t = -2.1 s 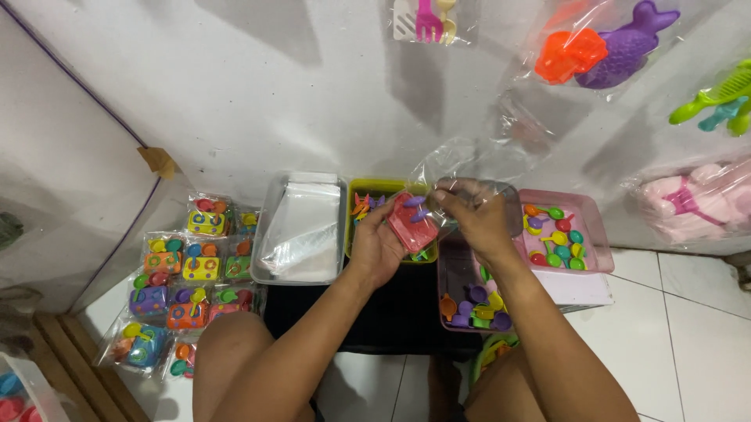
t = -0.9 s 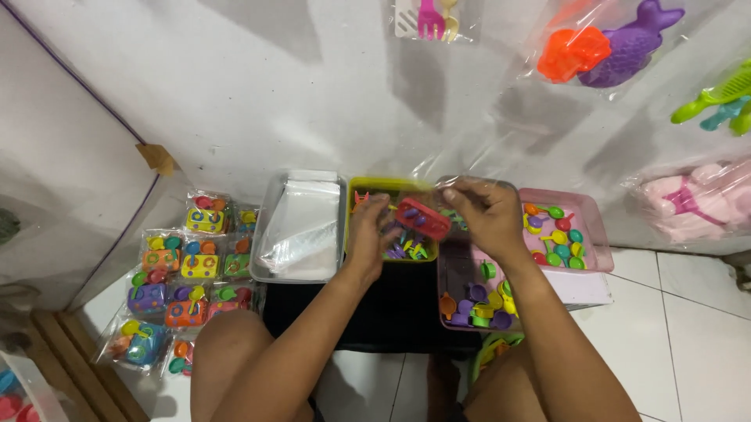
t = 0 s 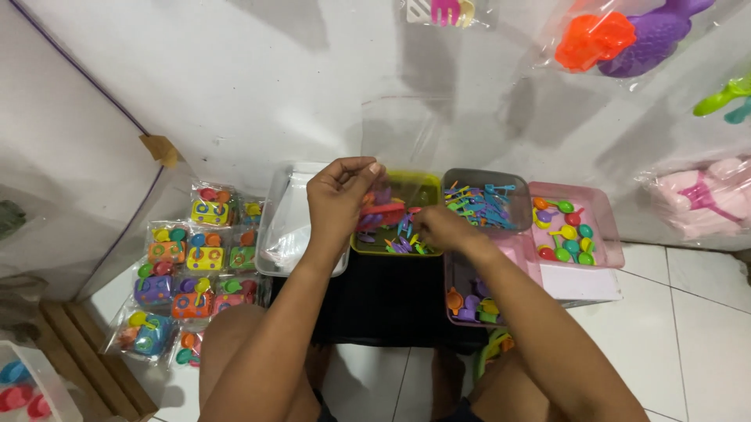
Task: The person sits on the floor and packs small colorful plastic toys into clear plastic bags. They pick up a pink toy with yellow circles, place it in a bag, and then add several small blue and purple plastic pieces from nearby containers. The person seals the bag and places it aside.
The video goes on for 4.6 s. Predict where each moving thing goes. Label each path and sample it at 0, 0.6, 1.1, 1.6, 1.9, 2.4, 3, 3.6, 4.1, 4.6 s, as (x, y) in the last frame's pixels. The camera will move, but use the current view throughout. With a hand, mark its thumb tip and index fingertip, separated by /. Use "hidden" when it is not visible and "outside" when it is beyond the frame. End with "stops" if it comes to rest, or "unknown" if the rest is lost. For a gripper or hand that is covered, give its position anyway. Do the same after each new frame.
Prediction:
clear plastic bag: (401, 164) (398, 158) (402, 158) (403, 157) (401, 157) (411, 177) (450, 208) (445, 197) (449, 184) (450, 180)
pink toy stove with yellow circles: (383, 213) (380, 208) (382, 211) (382, 213) (381, 212) (388, 223) (416, 250) (420, 251) (430, 245) (435, 251)
small blue plastic piece: hidden hidden hidden hidden hidden (481, 148) (491, 189) (453, 213) (459, 194) (460, 196)
left hand: (376, 169)/(373, 163) (375, 168)/(372, 162) (376, 171)/(375, 164) (380, 172)/(378, 164) (378, 171)/(376, 164) (393, 186)/(391, 178) (433, 220)/(431, 212) (428, 208)/(427, 201) (439, 248)/(436, 207) (443, 242)/(444, 224)
right hand: (422, 239)/(418, 234) (421, 243)/(410, 232) (422, 239)/(419, 240) (410, 238)/(409, 233) (413, 230)/(410, 229) (497, 157)/(499, 145) (511, 194)/(508, 167) (462, 215)/(465, 184) (459, 200)/(462, 189) (474, 186)/(472, 180)

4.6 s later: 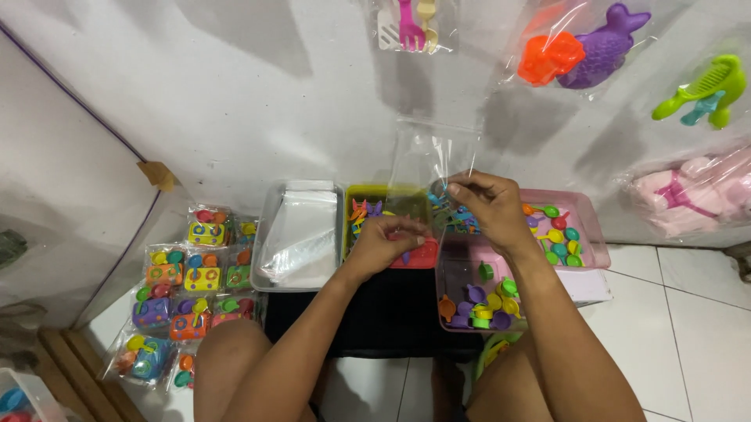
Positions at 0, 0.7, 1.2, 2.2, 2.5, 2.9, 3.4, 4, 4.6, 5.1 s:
clear plastic bag: (428, 185) (431, 186) (429, 181) (428, 182) (422, 206) (422, 204) (418, 203) (422, 199) (409, 191) (412, 191)
pink toy stove with yellow circles: (419, 253) (422, 255) (422, 252) (427, 247) (425, 242) (425, 234) (421, 220) (422, 225) stops
small blue plastic piece: (438, 199) (420, 228) (419, 221) (425, 219) (428, 218) (427, 219) (427, 223) (422, 214) stops
left hand: (427, 245)/(427, 227) (425, 246)/(425, 233) (422, 238)/(418, 228) (418, 241)/(419, 224) (425, 247)/(422, 218) (418, 239)/(419, 217) (410, 233)/(415, 212) (415, 233)/(417, 211) (413, 217)/(411, 210) (419, 226)/(415, 198)
right hand: (449, 189)/(448, 184) (434, 226)/(433, 207) (431, 219)/(429, 209) (438, 194)/(440, 192) (437, 200)/(438, 192) (438, 199)/(443, 192) (438, 198)/(436, 189) (433, 212)/(435, 206) (429, 198)/(424, 194) (427, 200)/(428, 198)

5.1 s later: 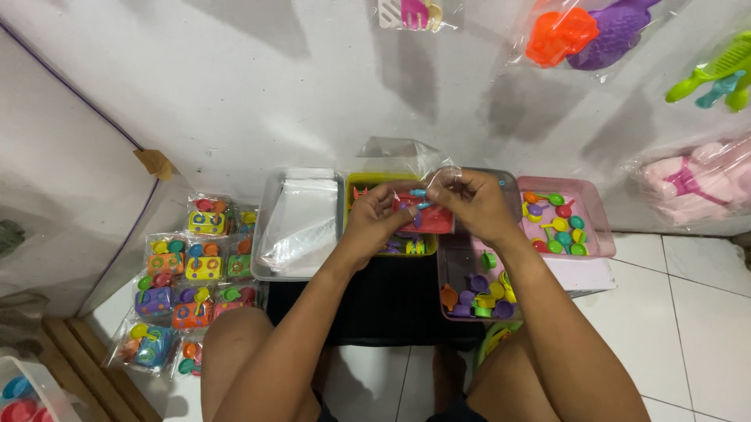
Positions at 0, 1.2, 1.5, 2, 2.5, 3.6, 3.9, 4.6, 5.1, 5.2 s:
clear plastic bag: (413, 178) (394, 177) (395, 187) (394, 190) (404, 197) (415, 207) (404, 187) (397, 177) (393, 171) (391, 173)
pink toy stove with yellow circles: (427, 216) (411, 200) (405, 203) (406, 207) (408, 211) (409, 221) (410, 224) (391, 219) stops
small blue plastic piece: (419, 199) (406, 189) (403, 190) (407, 196) (412, 212) hidden hidden hidden hidden hidden
left hand: (420, 214)/(416, 185) (393, 177)/(391, 189) (390, 178)/(386, 187) (394, 185)/(387, 187) (395, 183)/(400, 183) (439, 229)/(424, 191) (394, 191)/(407, 180) (374, 177)/(386, 170) stops
right hand: (429, 187)/(429, 185) (423, 194)/(425, 179) (414, 197)/(417, 171) (422, 190)/(419, 174) (428, 185)/(420, 177) (407, 198)/(408, 189) (446, 170)/(444, 157) (467, 213)/(470, 203) (453, 203)/(451, 203) (457, 194)/(454, 195)

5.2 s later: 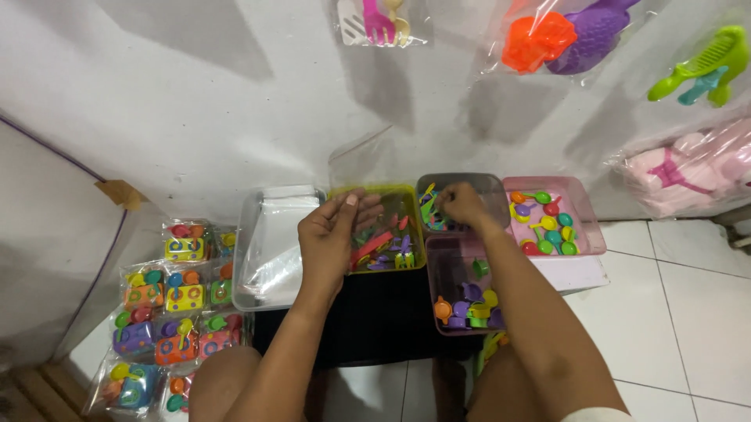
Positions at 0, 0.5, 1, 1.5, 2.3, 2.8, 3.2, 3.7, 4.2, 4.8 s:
clear plastic bag: (370, 197) (375, 215) (384, 210) (381, 207) (390, 212) (389, 215) (392, 215) (391, 215) (419, 256) (409, 250)
pink toy stove with yellow circles: (373, 245) (374, 260) (377, 255) (378, 251) (381, 255) (383, 257) (384, 256) (388, 263) (429, 310) hidden
blue toy utensil set: hidden hidden hidden hidden (471, 183) (461, 195) (461, 180) (466, 160) (456, 205) (428, 236)
left hand: (350, 199)/(362, 191) (365, 209)/(373, 203) (365, 207)/(374, 199) (365, 209)/(371, 197) (370, 212)/(377, 202) (372, 214)/(378, 204) (375, 212)/(380, 203) (372, 219)/(345, 186) (425, 260)/(425, 238) (411, 250)/(409, 252)
right hand: (442, 203)/(439, 204) (468, 166)/(473, 156) (471, 203)/(472, 202) (474, 208)/(474, 206) (479, 187)/(481, 179) (470, 186)/(473, 185) (467, 169)/(468, 168) (487, 150)/(488, 151) (483, 209)/(482, 201) (420, 231)/(426, 213)

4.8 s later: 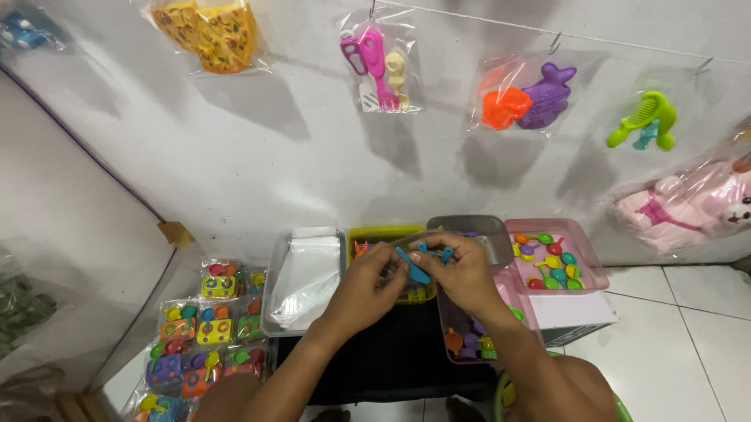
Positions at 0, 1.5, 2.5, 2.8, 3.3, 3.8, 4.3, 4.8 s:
clear plastic bag: (405, 272) (389, 275) (409, 278) (416, 281) (418, 286) (419, 284) (425, 288) (412, 288)
pink toy stove with yellow circles: hidden (372, 310) (395, 317) (400, 315) (402, 320) (401, 316) (404, 323) (399, 319)
blue toy utensil set: (420, 260) (403, 274) (449, 237) (448, 237) (427, 257) (447, 238) (444, 233) (423, 265)
left hand: (405, 271)/(404, 273) (378, 278)/(383, 274) (404, 290)/(395, 263) (408, 296)/(407, 284) (410, 298)/(410, 283) (411, 298)/(410, 281) (410, 299)/(415, 286) (405, 293)/(407, 281)
right hand: (414, 257)/(419, 243) (406, 270)/(404, 261) (457, 226)/(462, 216) (452, 226)/(458, 217) (436, 253)/(438, 243) (456, 232)/(458, 223) (450, 226)/(452, 215) (428, 258)/(425, 247)

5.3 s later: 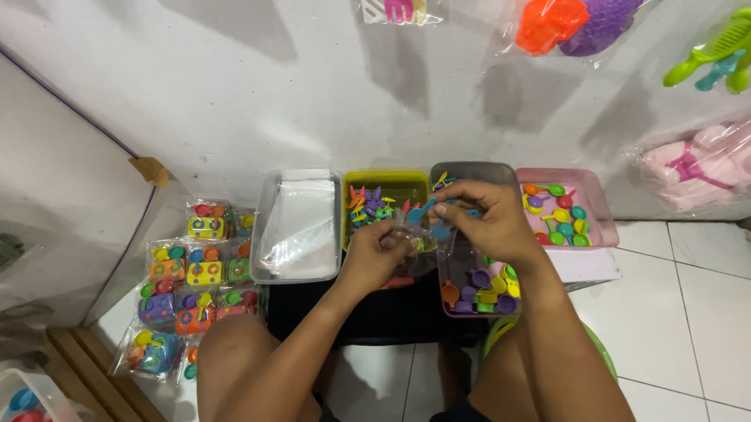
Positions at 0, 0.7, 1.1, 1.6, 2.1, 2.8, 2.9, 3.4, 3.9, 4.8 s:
clear plastic bag: (417, 244) (422, 244) (419, 242) (417, 241) (419, 243) (412, 242) (412, 243) (413, 232) (423, 223) (445, 204)
pink toy stove with yellow circles: (399, 281) (407, 271) (406, 269) (404, 268) (409, 268) (403, 268) (404, 269) (407, 252) (421, 246) (386, 216)
blue toy utensil set: (432, 217) (434, 213) (424, 219) (426, 226) (431, 237) (423, 223) (420, 224) (416, 242) (422, 216) (430, 195)
left hand: (413, 247)/(413, 231) (416, 247)/(415, 231) (411, 247)/(410, 226) (406, 248)/(413, 227) (421, 249)/(421, 233) (413, 235)/(411, 229) (414, 238)/(412, 227) (411, 263)/(405, 248) (409, 238)/(408, 228) (390, 214)/(388, 195)
right hand: (438, 210)/(432, 199) (440, 205)/(434, 193) (433, 213)/(426, 203) (437, 218)/(430, 215) (437, 231)/(428, 226) (431, 235)/(435, 229) (429, 233)/(435, 229) (436, 211)/(444, 208) (443, 226)/(447, 185) (442, 201)/(436, 178)

